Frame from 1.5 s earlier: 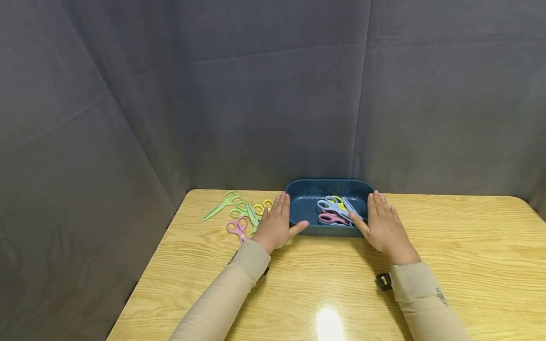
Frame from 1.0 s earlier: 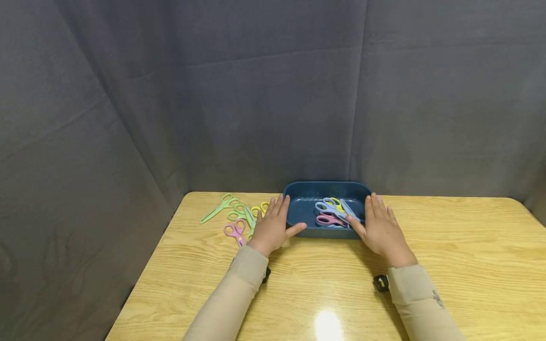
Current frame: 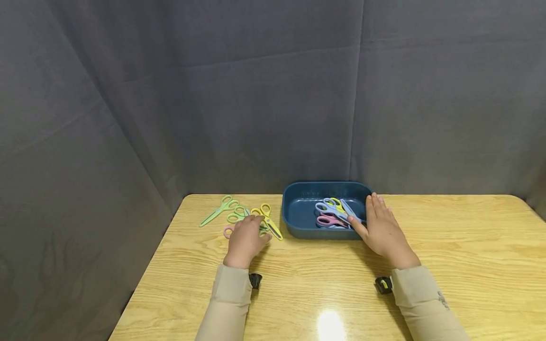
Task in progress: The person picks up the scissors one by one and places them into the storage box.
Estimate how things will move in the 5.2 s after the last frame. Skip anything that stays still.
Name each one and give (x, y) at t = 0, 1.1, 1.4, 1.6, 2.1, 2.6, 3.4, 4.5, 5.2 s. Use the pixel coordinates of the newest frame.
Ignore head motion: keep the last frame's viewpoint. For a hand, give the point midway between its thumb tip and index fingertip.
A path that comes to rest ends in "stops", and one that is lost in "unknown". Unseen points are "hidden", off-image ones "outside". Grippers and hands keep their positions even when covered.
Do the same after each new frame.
light green scissors: (251, 216) (251, 220) (252, 221) (252, 221) (254, 221) (258, 212) (275, 204) (293, 201) (301, 200)
left hand: (269, 224) (269, 237) (269, 236) (270, 237) (272, 235) (276, 223) (291, 216) (306, 214) (317, 214)

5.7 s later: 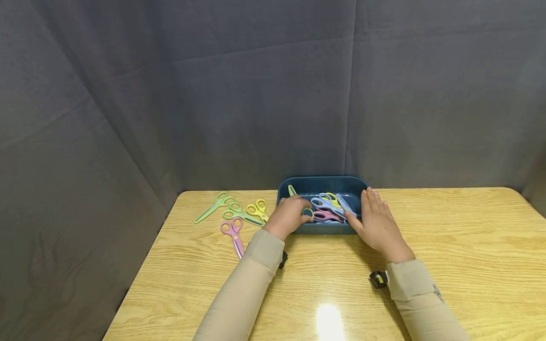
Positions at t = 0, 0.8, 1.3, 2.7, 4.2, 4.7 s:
light green scissors: (295, 195) (300, 199) (300, 200) (299, 211) stops
left hand: (312, 211) (306, 217) (307, 215) (297, 205) (243, 216) (243, 224)

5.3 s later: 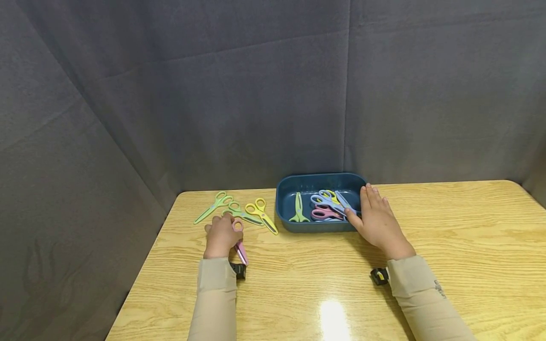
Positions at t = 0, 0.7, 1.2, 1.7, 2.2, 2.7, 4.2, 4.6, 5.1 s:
pink scissors: (238, 243) (238, 245) (242, 245) (248, 234) (253, 221) (260, 215) (298, 210) (302, 209) (305, 209)
left hand: (241, 225) (239, 226) (242, 220) (241, 209) (241, 201) (245, 197) (281, 196) (286, 193) (290, 192)

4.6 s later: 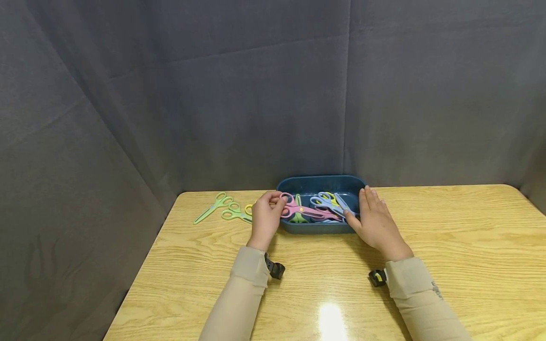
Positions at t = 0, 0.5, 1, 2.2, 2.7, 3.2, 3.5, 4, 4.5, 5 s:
pink scissors: (301, 210) (304, 210) (309, 215) (311, 221) stops
yellow scissors: (249, 209) (249, 209) (249, 209) (249, 209) (249, 209) (249, 209) (249, 209) (249, 209) (249, 209) (269, 214)
left hand: (286, 194) (290, 193) (297, 197) (299, 203) (299, 201) (298, 203) (289, 202) (267, 203) (270, 213) (274, 222)

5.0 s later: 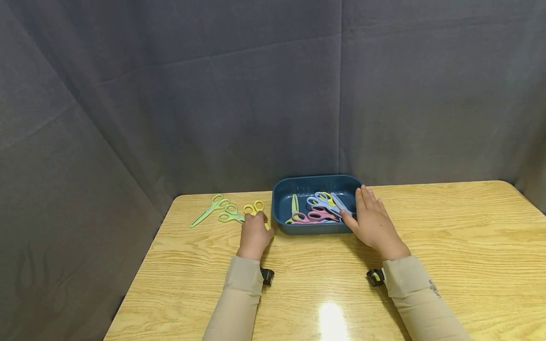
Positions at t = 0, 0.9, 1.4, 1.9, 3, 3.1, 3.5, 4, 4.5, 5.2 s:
yellow scissors: (260, 215) (262, 217) (258, 215) (258, 212) (260, 200) (261, 198) (269, 192) (282, 196) (285, 202) (288, 205)
left hand: (271, 223) (263, 221) (259, 223) (259, 220) (260, 210) (260, 207) (265, 201) (274, 203) (279, 203) (286, 207)

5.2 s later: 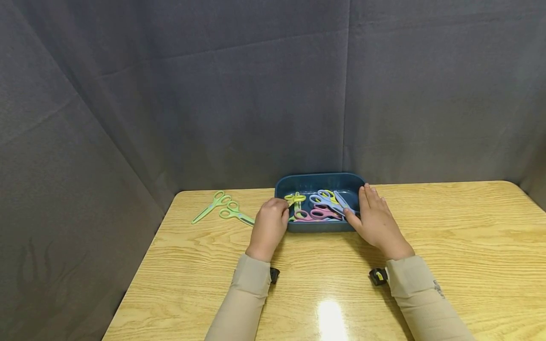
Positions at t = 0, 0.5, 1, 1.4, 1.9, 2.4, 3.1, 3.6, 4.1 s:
left hand: (289, 205) (291, 209) (291, 209) (290, 208) (280, 204) (263, 205) (258, 218) (252, 223) (245, 220)

